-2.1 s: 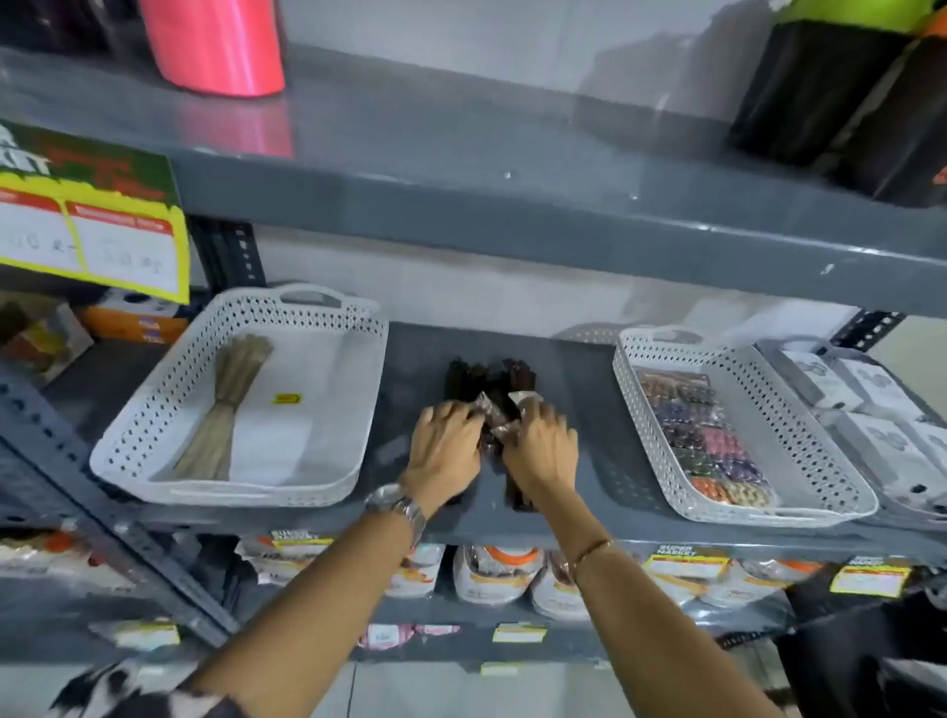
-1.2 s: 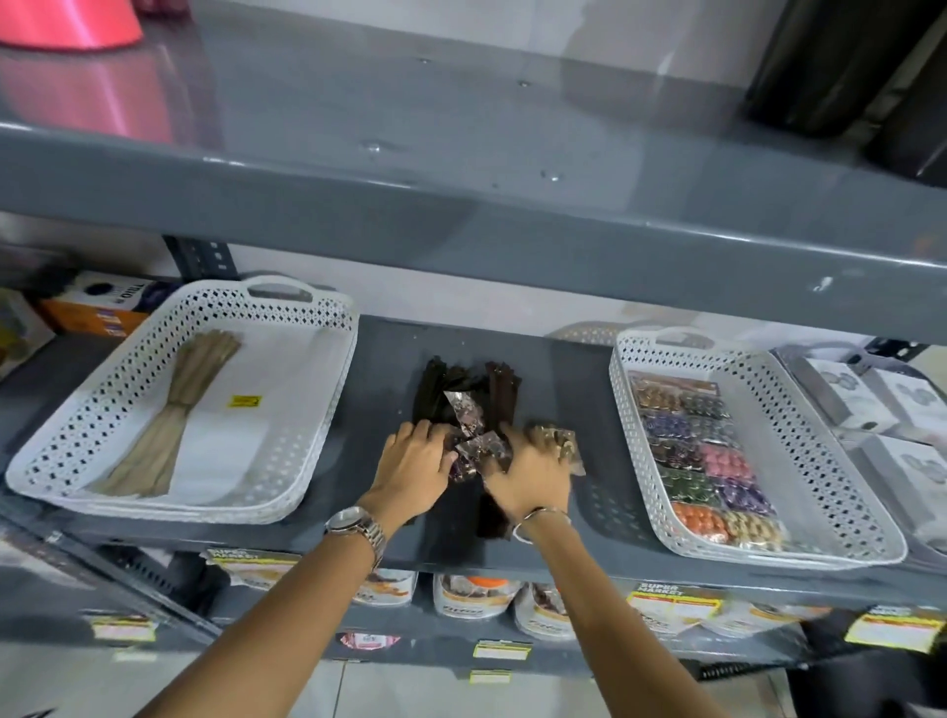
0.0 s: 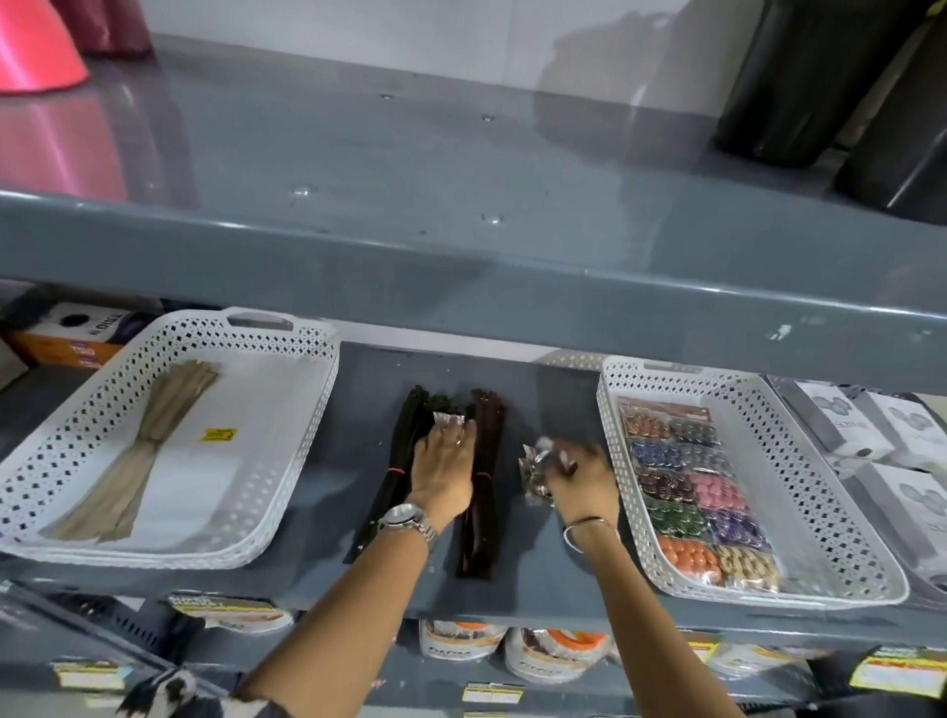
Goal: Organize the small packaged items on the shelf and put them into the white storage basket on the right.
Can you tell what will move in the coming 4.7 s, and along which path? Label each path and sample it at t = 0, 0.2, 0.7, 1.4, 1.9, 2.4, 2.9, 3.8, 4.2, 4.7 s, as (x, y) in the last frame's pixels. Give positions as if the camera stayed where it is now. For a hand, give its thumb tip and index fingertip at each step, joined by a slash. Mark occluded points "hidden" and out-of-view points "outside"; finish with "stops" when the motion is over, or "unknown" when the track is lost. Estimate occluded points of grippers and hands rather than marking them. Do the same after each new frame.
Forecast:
clear packet of blue and silver buttons: (536, 466) (532, 479) hidden hidden (518, 489) (648, 473) (706, 555) (698, 562) stops
clear packet of copper buttons: hidden hidden hidden hidden hidden hidden hidden (540, 487) (719, 484) (776, 573)
clear packet of rose-pink buttons: (448, 426) (446, 433) (533, 474) hidden hidden hidden (489, 480) (494, 482) (481, 489) (481, 489)
bundle of black zipper strips: (397, 471) (397, 471) (397, 471) (354, 464) stops
bundle of dark brown zipper strips: (482, 478) (482, 478) (482, 478) (398, 460) stops
left hand: (461, 465)/(471, 412) (442, 466)/(460, 420) (504, 490)/(529, 425) (411, 481)/(417, 443) (477, 501)/(504, 458) (621, 475)/(617, 451) (656, 532)/(663, 534) (497, 474)/(489, 444) (668, 472)/(681, 448) (712, 540)/(732, 531)
right hand: (550, 462)/(549, 451) (542, 490)/(539, 465) (560, 490)/(562, 463) (490, 490)/(504, 455) (548, 527)/(561, 493) (674, 483)/(687, 463) (711, 543)/(706, 525) (542, 467)/(539, 464) (720, 468)/(730, 466) (770, 556)/(801, 553)

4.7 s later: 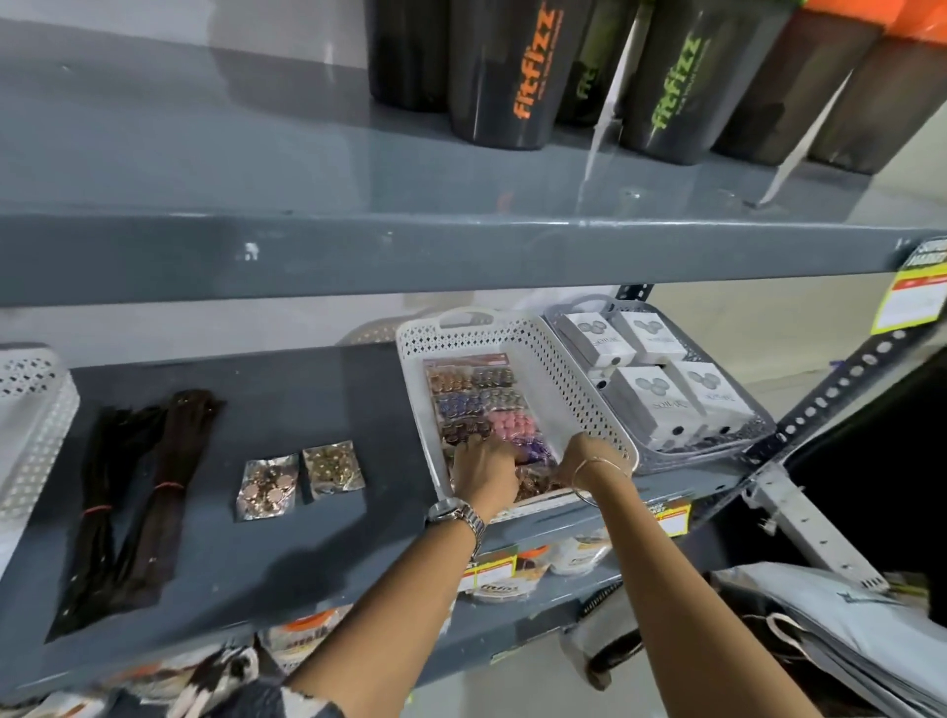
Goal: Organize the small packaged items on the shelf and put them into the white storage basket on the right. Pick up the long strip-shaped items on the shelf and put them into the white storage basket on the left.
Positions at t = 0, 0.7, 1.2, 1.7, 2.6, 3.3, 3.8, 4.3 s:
clear packet of gold buttons: (333, 468) (323, 469) (395, 396) (483, 446) (469, 452) stops
clear packet of rose-pink buttons: (268, 487) (276, 485) (263, 496) (263, 496) (276, 506) (523, 435) (538, 449) (538, 449)
bundle of black zipper strips: (98, 512) (98, 512) (98, 512) (98, 512) (98, 512) (98, 512) (98, 512) (82, 494)
left hand: (501, 466)/(519, 454) (267, 476)/(277, 454) (362, 400)/(369, 386) (442, 450)/(445, 445) (243, 518)/(246, 496) (487, 434)/(502, 405) (326, 397)/(320, 353) (99, 494)/(118, 453)
right hand: (550, 465)/(575, 455) (333, 457)/(332, 423) (406, 373)/(416, 372) (489, 444)/(499, 438) (284, 502)/(291, 471) (539, 431)/(546, 422) (444, 393)/(442, 376) (160, 487)/(163, 471)

